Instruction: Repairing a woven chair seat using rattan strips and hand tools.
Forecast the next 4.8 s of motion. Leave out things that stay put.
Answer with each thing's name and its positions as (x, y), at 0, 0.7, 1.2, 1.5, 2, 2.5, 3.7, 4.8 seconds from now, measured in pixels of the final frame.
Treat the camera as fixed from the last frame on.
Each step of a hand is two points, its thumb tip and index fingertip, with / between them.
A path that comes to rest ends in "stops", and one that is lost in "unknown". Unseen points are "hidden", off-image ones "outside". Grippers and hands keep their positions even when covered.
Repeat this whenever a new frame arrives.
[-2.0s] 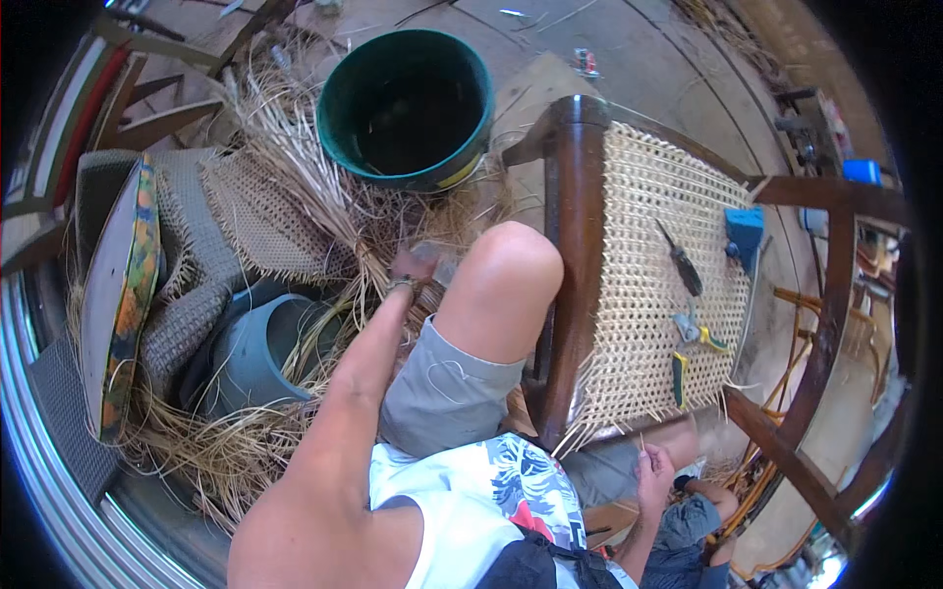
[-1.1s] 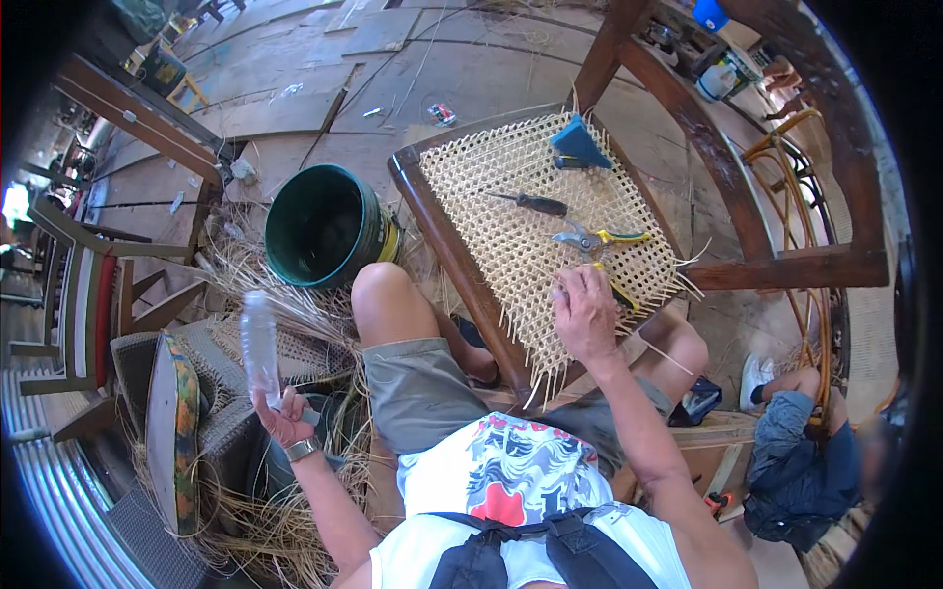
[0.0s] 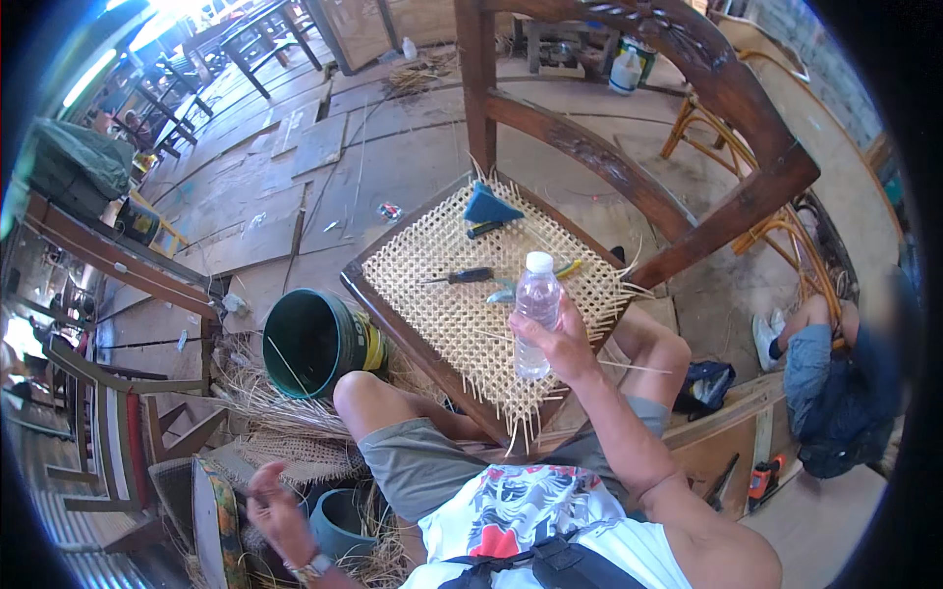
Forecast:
clear plastic water bottle: (535, 317) (531, 298) (558, 325) (510, 420) (462, 392) (474, 385) (527, 587) (696, 516)
left hand: (259, 477)/(278, 470) (536, 492)/(540, 463) (471, 296)/(469, 280) (465, 385)/(543, 359) (490, 370)/(482, 359) (460, 390)/(472, 356) unknown
right hand: (514, 320)/(522, 290) (505, 312)/(523, 270) (529, 334)/(549, 297) (501, 425)/(452, 408) (450, 425)/(433, 358) (458, 416)/(453, 365) (437, 555)/(376, 531) unknown

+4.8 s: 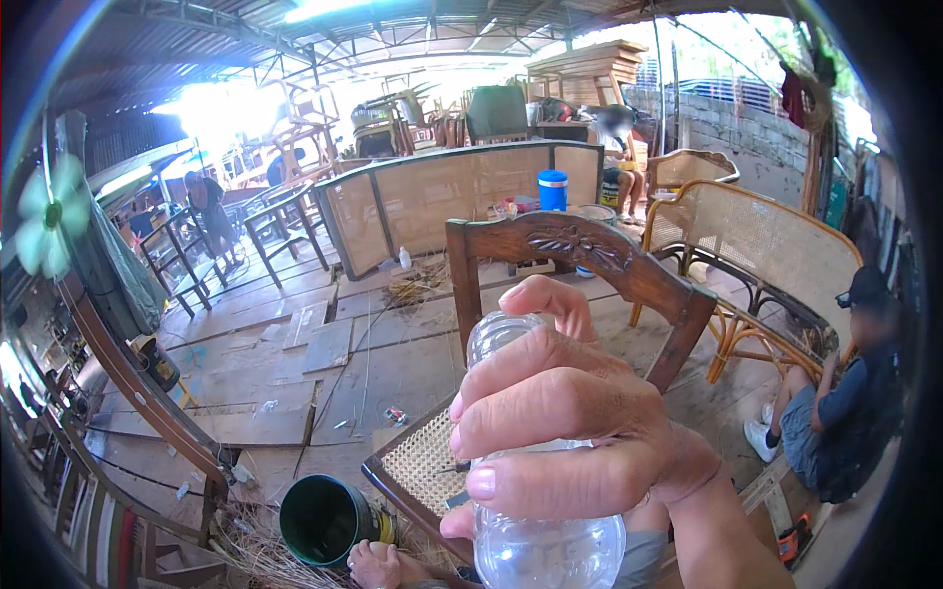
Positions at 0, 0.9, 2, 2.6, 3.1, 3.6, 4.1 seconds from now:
clear plastic water bottle: (533, 464) (539, 505) hidden (478, 525) (488, 521) (484, 561) (531, 571)
left hand: (390, 547)/(369, 543) (389, 546)/(378, 545) (393, 547)/(377, 544) (392, 546)/(372, 543) (387, 553)/(361, 548) (395, 544)/(437, 528) (459, 559)/(479, 546)
right hand: (470, 518)/(485, 504) (464, 553)/(474, 569) unknown

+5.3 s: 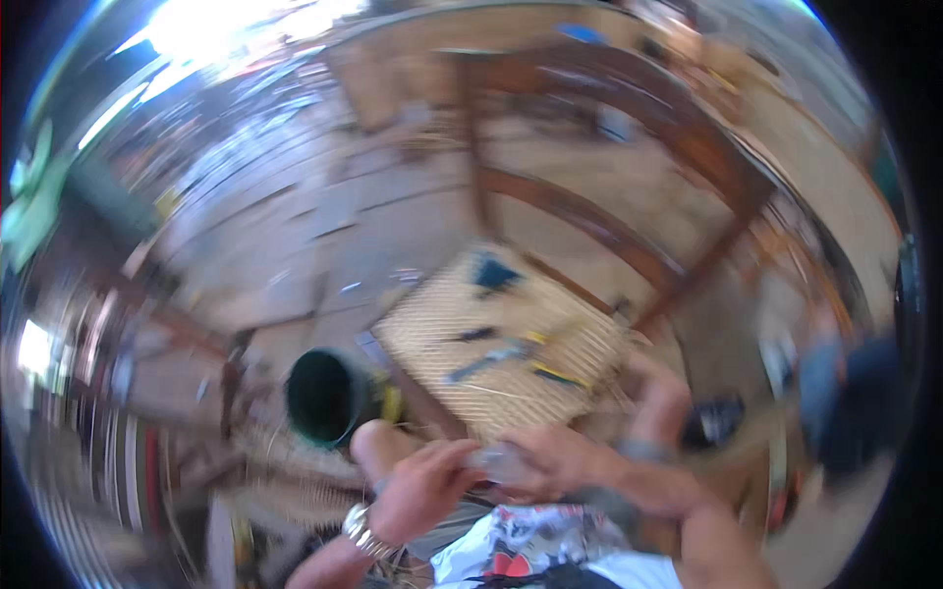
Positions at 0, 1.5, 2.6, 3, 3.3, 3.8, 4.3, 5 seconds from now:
clear plastic water bottle: (504, 465) (741, 565) (750, 570) (743, 555) stops
small steel knife: (477, 365) (477, 365) (477, 365) (479, 364) (476, 360) (460, 428) (548, 429) (483, 412)
thin rattan strip: (614, 406) (614, 406) (614, 406) (616, 408) (618, 401) (622, 388) (582, 374) (585, 406)
left hand: (476, 478)/(474, 449) outside (543, 472)/(541, 471) (467, 380)/(456, 370) (481, 369)/(474, 362) (479, 424)/(483, 428) (574, 427)/(573, 430) (505, 393)/(516, 395)
right hand: (505, 499)/(503, 456) (749, 551)/(744, 576) (759, 564)/(749, 576) (661, 417)/(671, 399) (611, 432)/(617, 409) (606, 416)/(605, 409) (628, 381)/(618, 380) (672, 407)/(662, 408)

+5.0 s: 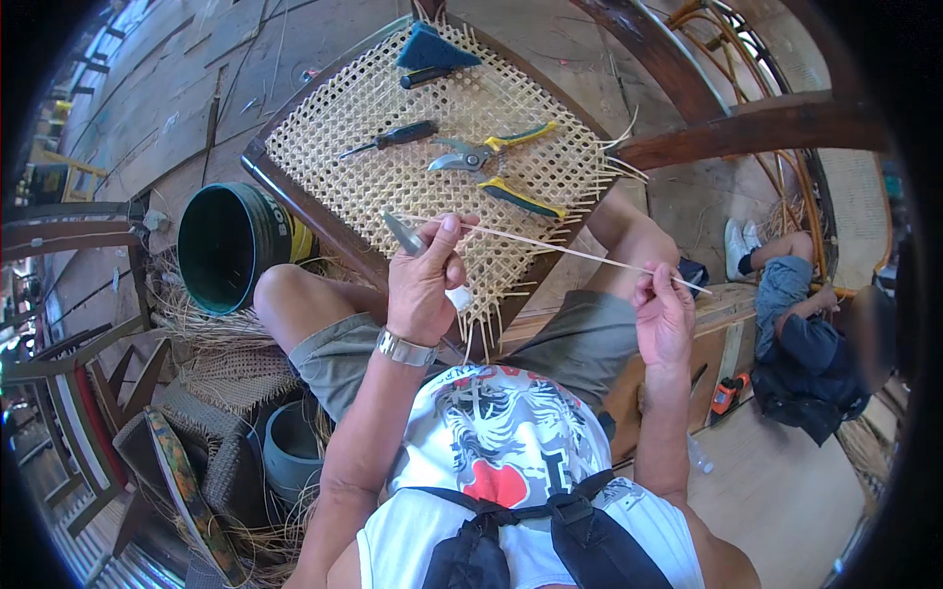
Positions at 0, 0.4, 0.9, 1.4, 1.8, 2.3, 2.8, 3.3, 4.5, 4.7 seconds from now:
small steel knife: (415, 247) (403, 252) (437, 307) (488, 287) (494, 282) (495, 272) (501, 254) (490, 267) (497, 257) hidden
thin rattan strip: (567, 252) (545, 257) (508, 319) (643, 245) (655, 266) (648, 273) (644, 307) (642, 320) (640, 274) (639, 254)
left hand: (448, 220)/(462, 223) (428, 227)/(443, 221) (483, 308)/(483, 307) (484, 288)/(474, 294) (488, 286)/(475, 297) (483, 274)/(469, 280) (493, 254)/(479, 253) (478, 269)/(470, 264) (486, 266)/(471, 267) (497, 260)/(479, 261)
right hand: (665, 271)/(652, 267) (686, 284)/(674, 281) (531, 321)/(530, 310) (553, 250)/(556, 247) (562, 255)/(566, 256) (554, 262)/(557, 259) (546, 272)/(548, 277) (541, 273)/(544, 278) (540, 257)/(546, 254) (540, 252)/(550, 249)

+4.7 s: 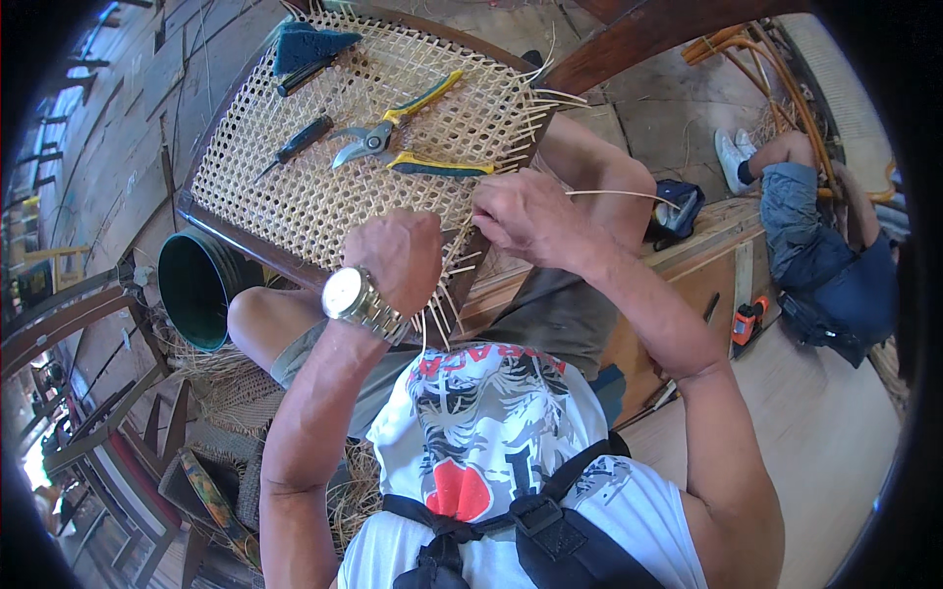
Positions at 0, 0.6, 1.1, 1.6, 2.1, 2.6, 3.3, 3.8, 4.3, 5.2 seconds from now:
small steel knife: hidden hidden hidden (428, 251) (423, 305) (462, 263) (464, 257) (415, 266) (426, 212) (285, 189)
thin rattan strip: (600, 193) (576, 164) (574, 161) (564, 157) (570, 161) (570, 160) (576, 161) (587, 177) (643, 393) (637, 348)
left hand: (438, 237)/(420, 242) (434, 238)/(421, 243) (441, 235)/(427, 240) (406, 262)/(397, 259) (415, 326)/(417, 333) (461, 276)/(463, 296) (464, 264)/(471, 287) (417, 287)/(418, 301) (427, 235)/(427, 248) (325, 184)/(325, 200)
right hand: (484, 216)/(496, 209) (483, 220)/(493, 212) (490, 216)/(498, 211) (488, 221)/(491, 213) (486, 217)/(491, 211) (486, 216)/(490, 209) (484, 215)/(486, 209) (606, 213)/(611, 215) (676, 353)/(676, 356) (689, 284)/(687, 287)

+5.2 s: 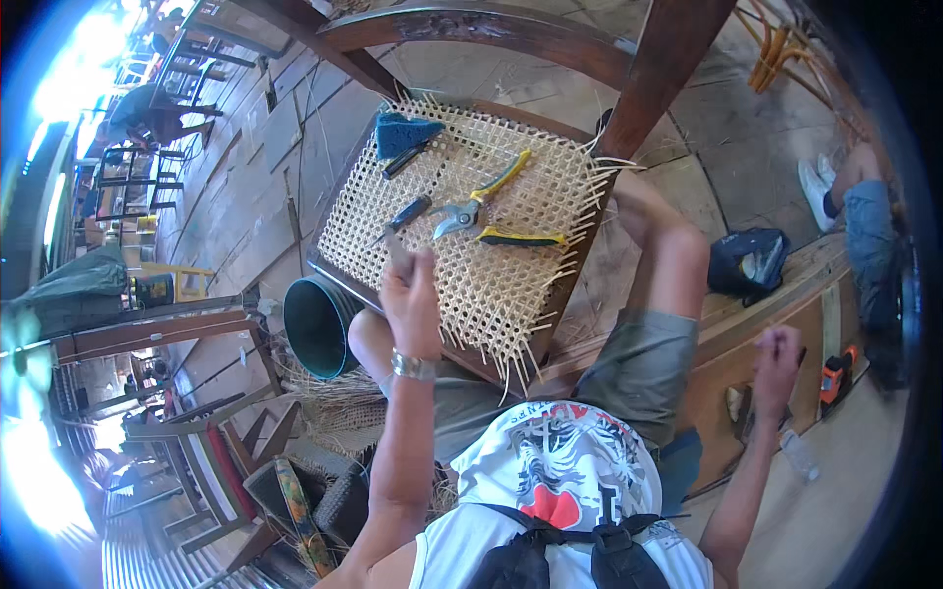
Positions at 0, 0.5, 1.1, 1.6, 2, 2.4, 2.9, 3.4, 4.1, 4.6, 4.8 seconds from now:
small steel knife: (398, 253) (387, 244) (347, 220) (315, 201) (294, 189) (324, 270) (338, 299) (357, 338) hidden hidden hidden
thin rattan strip: (717, 409) (696, 350) (722, 383) (732, 441) (734, 462) (662, 395) (662, 404) (662, 415) (597, 359) (594, 385) (634, 377)
left hand: (431, 251)/(432, 264) (401, 241)/(383, 225) (409, 111)/(396, 107) (355, 124)/(357, 106) (315, 194)/(319, 180) (330, 274)/(352, 269) (346, 282)/(337, 266) (361, 335)/(387, 318) (463, 488)/(478, 496) (550, 487)/(554, 492) (526, 493)/(528, 498)
right hand: (771, 339)/(770, 342) (680, 332)/(685, 330) (715, 376)/(722, 368) (727, 439)/(731, 438) (724, 460)/(724, 464) (588, 234)/(583, 217) (570, 174)/(551, 181) (745, 356)/(731, 354) (573, 250)/(570, 253) (578, 320)/(583, 321) (662, 308)/(663, 306)

